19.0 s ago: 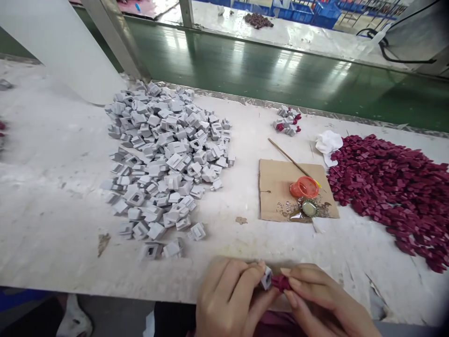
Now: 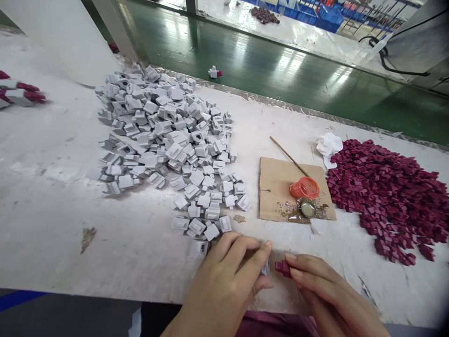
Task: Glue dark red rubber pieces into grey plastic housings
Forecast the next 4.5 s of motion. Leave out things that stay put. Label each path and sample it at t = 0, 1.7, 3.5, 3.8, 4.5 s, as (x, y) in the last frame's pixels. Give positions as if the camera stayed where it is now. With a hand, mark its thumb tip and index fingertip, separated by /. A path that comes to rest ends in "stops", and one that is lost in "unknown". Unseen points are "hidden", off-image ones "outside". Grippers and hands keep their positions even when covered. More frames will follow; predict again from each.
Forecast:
grey plastic housing: (265, 262) (260, 263) (296, 69) stops
dark red rubber piece: (283, 268) (268, 262) (299, 74) stops
grey plastic housing: hidden hidden (283, 254) (284, 266) (285, 287)
dark red rubber piece: hidden hidden (432, 258) (348, 218) (350, 281)
left hand: (266, 276)/(272, 247) (256, 273)/(261, 257) (267, 252)/(286, 242) unknown
right hand: (304, 290)/(290, 279) (291, 285)/(283, 248) (379, 253)/(376, 240) (343, 225)/(328, 212) (333, 277)/(334, 268)

